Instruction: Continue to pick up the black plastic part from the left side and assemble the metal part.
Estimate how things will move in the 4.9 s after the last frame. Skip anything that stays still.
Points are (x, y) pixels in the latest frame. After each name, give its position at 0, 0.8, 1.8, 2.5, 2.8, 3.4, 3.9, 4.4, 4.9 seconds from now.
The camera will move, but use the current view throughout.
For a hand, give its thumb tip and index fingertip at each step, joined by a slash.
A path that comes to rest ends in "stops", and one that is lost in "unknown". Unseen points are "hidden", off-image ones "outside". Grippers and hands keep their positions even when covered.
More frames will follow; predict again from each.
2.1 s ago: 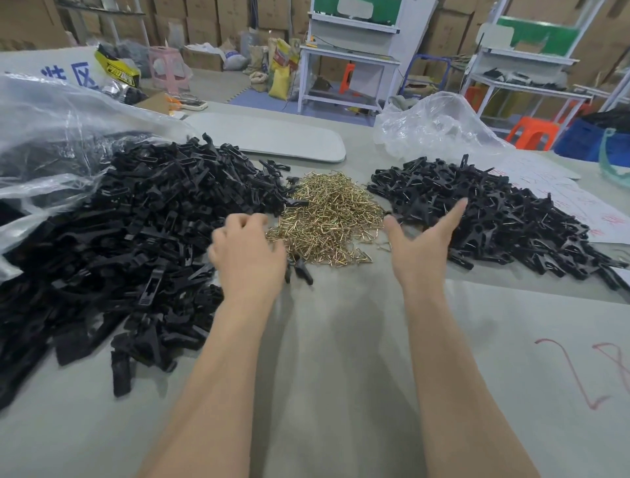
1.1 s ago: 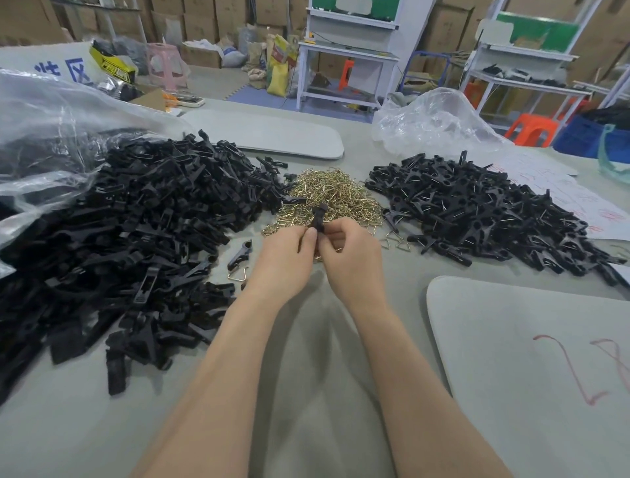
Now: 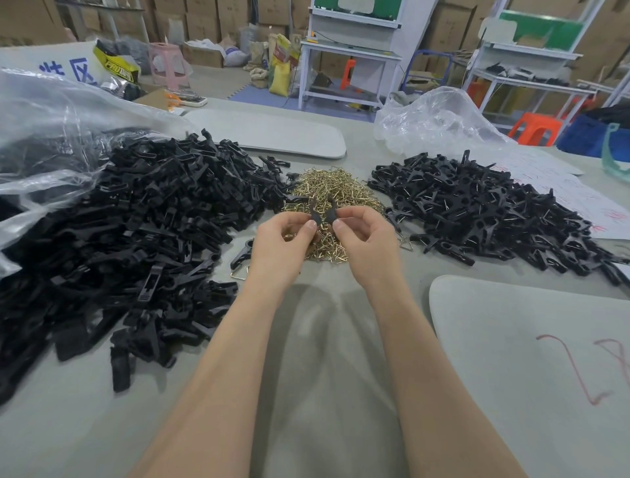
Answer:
black plastic clip half: (314, 219) (318, 218) (317, 220) (241, 201) (255, 207) (313, 223) (312, 222) (311, 220) (317, 222)
black plastic clip half: hidden hidden hidden (266, 272) (268, 276) (338, 217) (325, 223) stops
left hand: (311, 220)/(314, 217) (315, 222)/(316, 219) (313, 224)/(314, 218) (235, 193)/(240, 191) (251, 204)/(250, 198) (313, 229)/(315, 220) (311, 228)/(311, 220) (311, 226)/(313, 219) (316, 229)/(317, 218)
right hand: (333, 221)/(333, 210) (335, 221)/(334, 213) (326, 229)/(324, 215) (265, 277)/(260, 261) (271, 271)/(263, 266) (329, 220)/(332, 209) (329, 228)/(321, 210) (327, 223)/(324, 220) (328, 226)/(329, 216)

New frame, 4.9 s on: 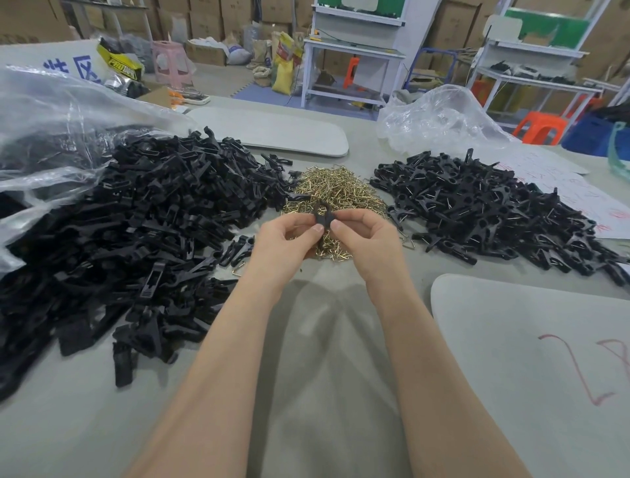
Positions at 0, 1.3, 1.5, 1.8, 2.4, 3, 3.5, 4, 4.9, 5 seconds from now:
black plastic clip half: (319, 220) (325, 226) (307, 204) (279, 208) (269, 209) (290, 207) (296, 213) (300, 214) (301, 221) (306, 224)
black plastic clip half: (329, 219) (337, 234) (312, 204) (283, 210) (273, 211) (294, 208) (302, 213) (306, 214) (309, 225) (314, 231)
brass wire spring: hidden hidden hidden hidden (298, 264) (342, 226) (336, 235) (329, 232) (340, 225) (343, 222)
left hand: (318, 227)/(319, 216) (326, 221)/(325, 216) (295, 206)/(298, 208) (278, 203)/(283, 209) (268, 205)/(274, 207) (301, 219)/(292, 215) (309, 224)/(298, 220) (311, 227)/(299, 222) (308, 231)/(300, 224) (309, 236)/(305, 226)
right hand: (330, 223)/(331, 214) (336, 226)/(329, 218) (350, 230)/(349, 226) (325, 246)/(338, 233) (294, 265)/(295, 255) (341, 225)/(339, 225) (338, 236)/(331, 230) (331, 237)/(329, 223) (341, 223)/(340, 226) (346, 220)/(346, 222)

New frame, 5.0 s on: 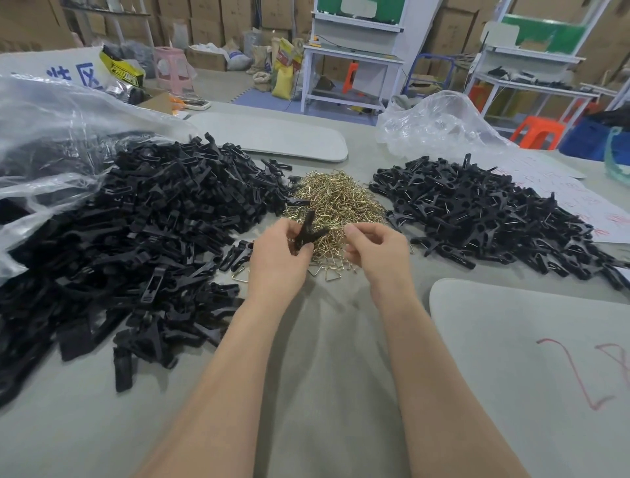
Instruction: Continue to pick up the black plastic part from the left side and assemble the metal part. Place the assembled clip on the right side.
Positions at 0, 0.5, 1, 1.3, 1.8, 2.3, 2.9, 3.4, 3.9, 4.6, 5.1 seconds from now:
black plastic clip half: (305, 230) (327, 236) (346, 240) (346, 244) (342, 239) hidden hidden hidden hidden hidden hidden
black plastic clip half: (313, 237) (331, 246) (350, 250) (350, 254) (347, 246) hidden hidden hidden hidden hidden hidden
brass wire spring: (343, 228) (342, 236) (354, 240) (354, 245) (349, 240) hidden hidden hidden hidden hidden hidden
black plastic clip half: hidden hidden hidden hidden hidden hidden (307, 240) (312, 229) (307, 234) (317, 238) (317, 227)
black plastic clip half: hidden hidden hidden hidden hidden hidden (316, 236) (340, 230) (327, 231) (334, 229) (328, 222)
left hand: (309, 241)/(304, 231) (322, 249)/(324, 230) (344, 260)/(347, 246) (344, 263)/(348, 248) (345, 252)/(346, 237) (244, 242)/(233, 225) (319, 236)/(324, 228) (318, 236)/(317, 217) (315, 234)/(316, 224) (316, 239)/(316, 232) (319, 232)/(314, 227)
right hand: (346, 226)/(346, 228) (341, 231)/(346, 240) (351, 230)/(338, 248) (350, 232)/(318, 262) (349, 222)/(313, 259) (406, 220)/(474, 200) (318, 221)/(325, 223) (337, 233)/(339, 217) (330, 230)/(322, 202) (322, 232)/(325, 215) (332, 228)/(326, 214)

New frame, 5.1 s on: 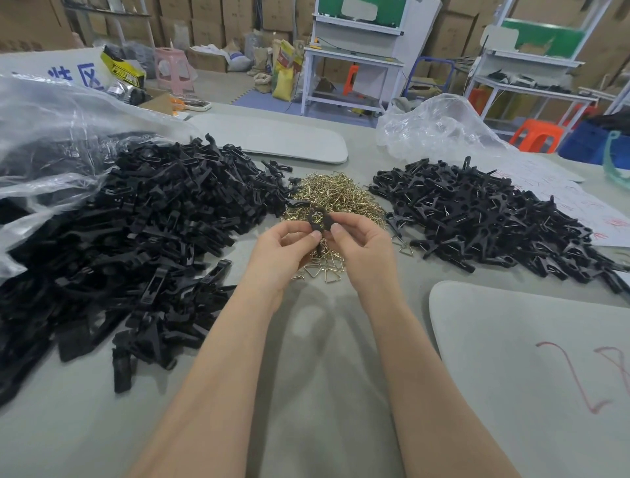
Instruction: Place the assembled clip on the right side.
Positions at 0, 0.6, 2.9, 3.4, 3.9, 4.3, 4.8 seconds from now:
black plastic clip half: (317, 229) (317, 229) (265, 178) (265, 189) (264, 186) (308, 229) (306, 234)
black plastic clip half: hidden hidden hidden hidden (275, 253) (342, 234) (325, 234)
left hand: (319, 234)/(314, 229) (322, 233)/(316, 230) (266, 182)/(256, 171) (262, 185)/(258, 178) (262, 184)/(256, 177) (311, 224)/(310, 222) (307, 228)/(303, 231)
right hand: (332, 230)/(326, 216) (329, 229)/(323, 217) (245, 291)/(232, 267) unknown

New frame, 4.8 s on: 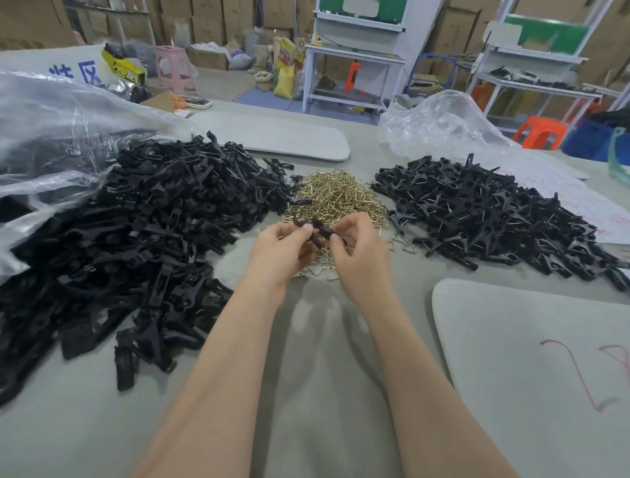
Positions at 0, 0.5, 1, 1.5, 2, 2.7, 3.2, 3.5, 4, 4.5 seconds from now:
black plastic clip half: (308, 232) (311, 232) (318, 229) (320, 228) (321, 228) (317, 227) (300, 171) (291, 174) (274, 207) (309, 228)
black plastic clip half: hidden hidden hidden hidden hidden hidden hidden hidden (311, 258) (336, 215)
left hand: (310, 226)/(305, 229) (313, 231)/(311, 230) (322, 234)/(320, 229) (322, 234)/(324, 229) (321, 234)/(321, 229) (319, 230)/(317, 228) (304, 181)/(303, 174) (293, 179)/(291, 174) (270, 200)/(270, 199) (307, 223)/(313, 226)

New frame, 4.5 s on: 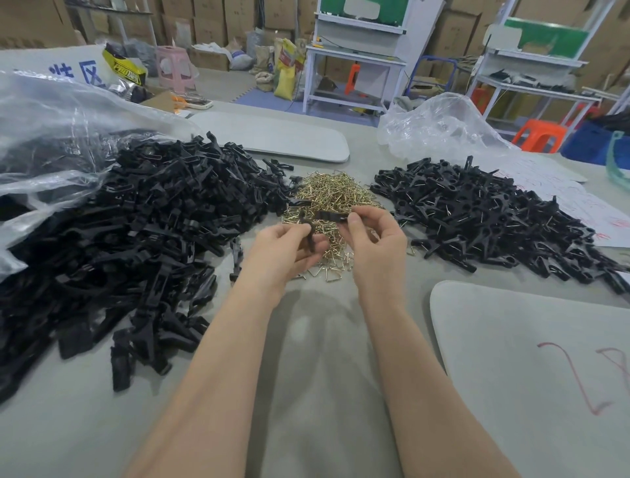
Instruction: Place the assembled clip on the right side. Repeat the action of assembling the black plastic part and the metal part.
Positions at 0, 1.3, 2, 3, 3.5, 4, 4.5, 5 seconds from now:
black plastic clip half: (308, 230) (315, 220) (315, 222) (224, 192) (311, 220) (312, 218) (316, 219) (317, 224)
black plastic clip half: hidden hidden hidden (261, 278) (331, 219) stops
left hand: (306, 224)/(312, 227) (313, 224)/(315, 221) (318, 227)/(316, 223) (221, 188)/(219, 182) (311, 221)/(313, 220) (314, 222)/(315, 220) stops
right hand: (351, 216)/(349, 209) (331, 225)/(327, 214) (330, 226)/(324, 219) (250, 285)/(257, 274) (335, 220)/(329, 209) (324, 228)/(330, 216) (336, 223)/(328, 211) (331, 224)/(331, 218)

